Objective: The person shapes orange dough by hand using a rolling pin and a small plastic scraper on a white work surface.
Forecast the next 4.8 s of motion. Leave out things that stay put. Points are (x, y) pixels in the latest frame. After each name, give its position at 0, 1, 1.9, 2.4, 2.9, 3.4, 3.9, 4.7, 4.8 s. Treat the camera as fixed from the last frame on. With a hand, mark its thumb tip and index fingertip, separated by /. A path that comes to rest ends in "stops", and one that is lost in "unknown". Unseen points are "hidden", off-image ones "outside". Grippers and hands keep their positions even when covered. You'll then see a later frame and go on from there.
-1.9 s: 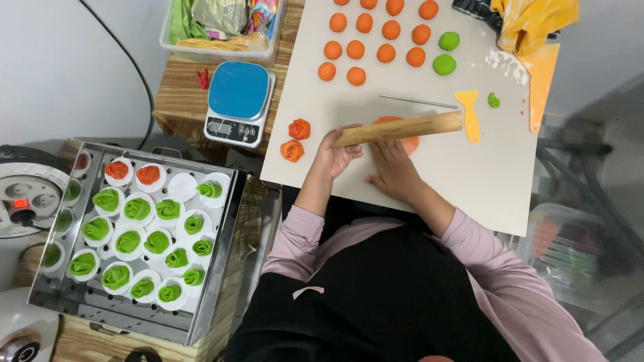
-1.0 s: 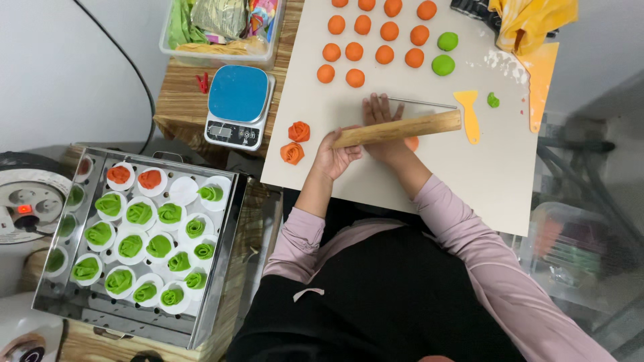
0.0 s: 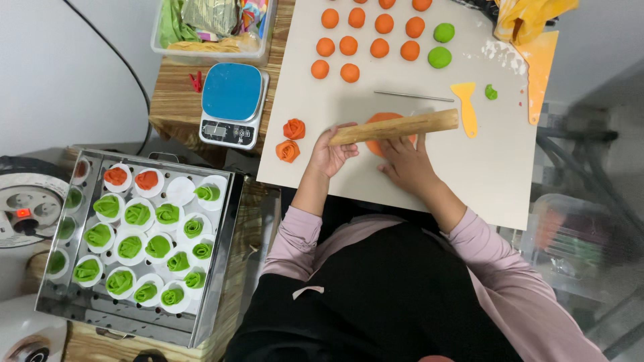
wooden rolling pin: (393, 128) (395, 130) (398, 141) (398, 128) (396, 112) (397, 122) (402, 141) (397, 133) (397, 130)
left hand: (334, 128)/(354, 123) (337, 127)/(356, 123) (362, 139)/(355, 139) (372, 108)/(369, 96) (371, 86)/(358, 60) (372, 110)/(359, 81) (384, 145)/(366, 123) (387, 128)/(364, 101) (386, 124)/(363, 97)
right hand: (379, 166)/(379, 138) (370, 182)/(370, 154) (406, 143)/(416, 125) (409, 116)/(416, 98) (409, 95)/(417, 65) (412, 112)/(420, 85) (404, 152)/(419, 124) (403, 129)/(418, 103) (403, 125)/(418, 100)

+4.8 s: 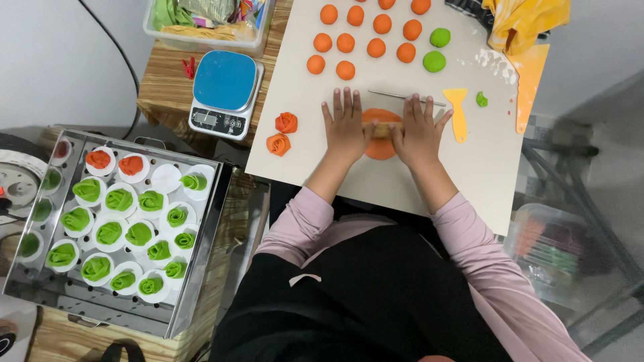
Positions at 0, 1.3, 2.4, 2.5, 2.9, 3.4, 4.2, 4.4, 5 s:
wooden rolling pin: (386, 130) (384, 149) (387, 116) (387, 121) (389, 133) (389, 138) (387, 122) (386, 114) (389, 129)
left hand: (376, 123)/(356, 94) (372, 163)/(359, 131) (379, 103)/(356, 71) (380, 111)/(356, 79) (377, 138)/(359, 107) (380, 145)/(361, 114) (378, 113)/(358, 81) (377, 101)/(355, 70) (381, 133)/(359, 101)
right hand: (393, 124)/(409, 101) (390, 172)/(406, 140) (392, 98)/(410, 73) (397, 108)/(408, 84) (395, 139)/(410, 110) (392, 145)/(412, 115) (392, 108)/(409, 84) (391, 94)/(410, 69) (395, 129)/(409, 103)

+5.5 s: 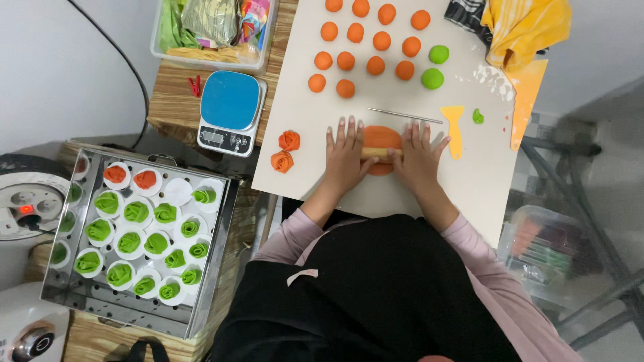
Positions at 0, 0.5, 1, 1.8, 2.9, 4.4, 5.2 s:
wooden rolling pin: (384, 155) (385, 132) (385, 136) (385, 164) (387, 137) (451, 146) (456, 143)
flat orange dough disc: (379, 150) (379, 150) (379, 150) (379, 150) (379, 150) (381, 151) (410, 163)
left hand: (380, 160)/(361, 124) (380, 113)/(356, 80) (379, 123)/(357, 93) (377, 184)/(358, 147) (381, 125)/(359, 93) (379, 133)/(383, 127) (402, 148)/(404, 140)
right hand: (392, 150)/(407, 127) (390, 107)/(415, 78) (391, 117)/(410, 90) (388, 174)/(406, 148) (390, 119)/(411, 89) (449, 169)/(462, 148) (453, 170)/(466, 149)

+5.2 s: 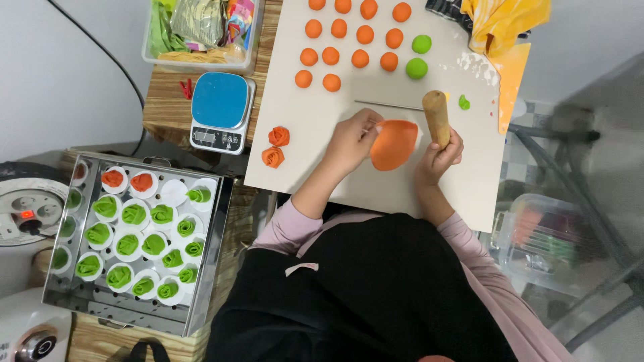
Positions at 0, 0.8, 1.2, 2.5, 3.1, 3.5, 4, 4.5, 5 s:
wooden rolling pin: (438, 122) (391, 145) (384, 129) (388, 150) (385, 132) (378, 116) (380, 129) (389, 148) (457, 144)
flat orange dough disc: (392, 144) (380, 137) stops
left hand: (380, 126)/(383, 120) (369, 147)/(354, 119) (370, 121)/(348, 88) (385, 172)/(362, 135) (379, 141)/(355, 106) (373, 100)/(344, 69) (372, 136)/(352, 100) (338, 135)/(344, 116) (377, 127)/(373, 116)
right hand: (436, 148)/(449, 129) (389, 154)/(397, 134) (386, 115)/(394, 96) (391, 173)/(405, 136) (390, 131)/(398, 102) (379, 95)/(387, 67) (385, 123)/(394, 94) (395, 161)/(406, 140) (447, 161)/(465, 144)

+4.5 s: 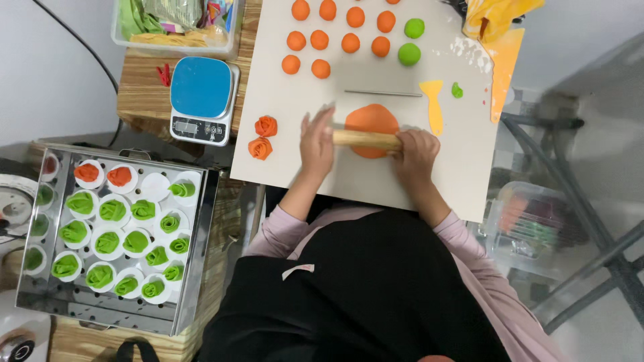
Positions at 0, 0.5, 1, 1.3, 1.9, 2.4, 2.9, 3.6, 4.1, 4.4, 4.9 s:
wooden rolling pin: (380, 142) (449, 137) (450, 134) (451, 131) (456, 131) (451, 130) (423, 129) (369, 134) (364, 107) (366, 101) (368, 132)
flat orange dough disc: (371, 131) (372, 131) (373, 131) (373, 130) (390, 139) (362, 131) stops
left hand: (329, 129)/(334, 109) (368, 119)/(364, 108) (364, 114)/(364, 105) (362, 113)/(363, 105) (398, 131)/(396, 132) (334, 139)/(316, 118) (351, 150)/(331, 126) (350, 120)/(330, 91) (347, 70)/(325, 42) (349, 55)/(329, 28) (349, 127)/(335, 99)
right hand: (387, 155)/(398, 133) (440, 155)/(458, 137) (440, 154)/(456, 136) (441, 153)/(455, 135) (443, 154)/(455, 135) (440, 153)/(453, 134) (423, 153)/(438, 132) (379, 131)/(385, 102) (370, 78)/(391, 51) (374, 67)/(399, 37) (371, 131)/(384, 105)

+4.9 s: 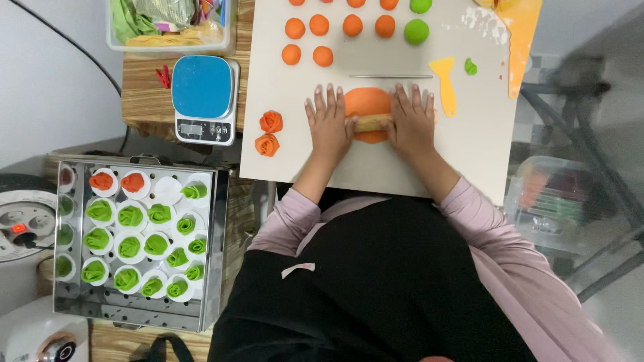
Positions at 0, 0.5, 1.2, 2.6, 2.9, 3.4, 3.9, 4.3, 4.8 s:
wooden rolling pin: (376, 123) (380, 93) (372, 90) (377, 104) (379, 120) (426, 117) (431, 121) stops
flat orange dough disc: (367, 115) (367, 115) (367, 115) (367, 115) (367, 115) (370, 116) (370, 118) (380, 127) (374, 129)
left hand: (357, 119)/(340, 90) (354, 70)/(329, 42) (352, 67)/(327, 36) (364, 98)/(340, 72) (360, 100)/(344, 79) (359, 96)/(352, 88) (364, 94)/(359, 94) (391, 112)/(391, 113) (351, 136)/(334, 117)
right hand: (379, 121)/(392, 92) (376, 63)/(391, 28) (374, 54)/(397, 16) (369, 109)/(381, 67) (378, 126)/(382, 110) (421, 122)/(442, 112) (425, 127)/(444, 111) stops

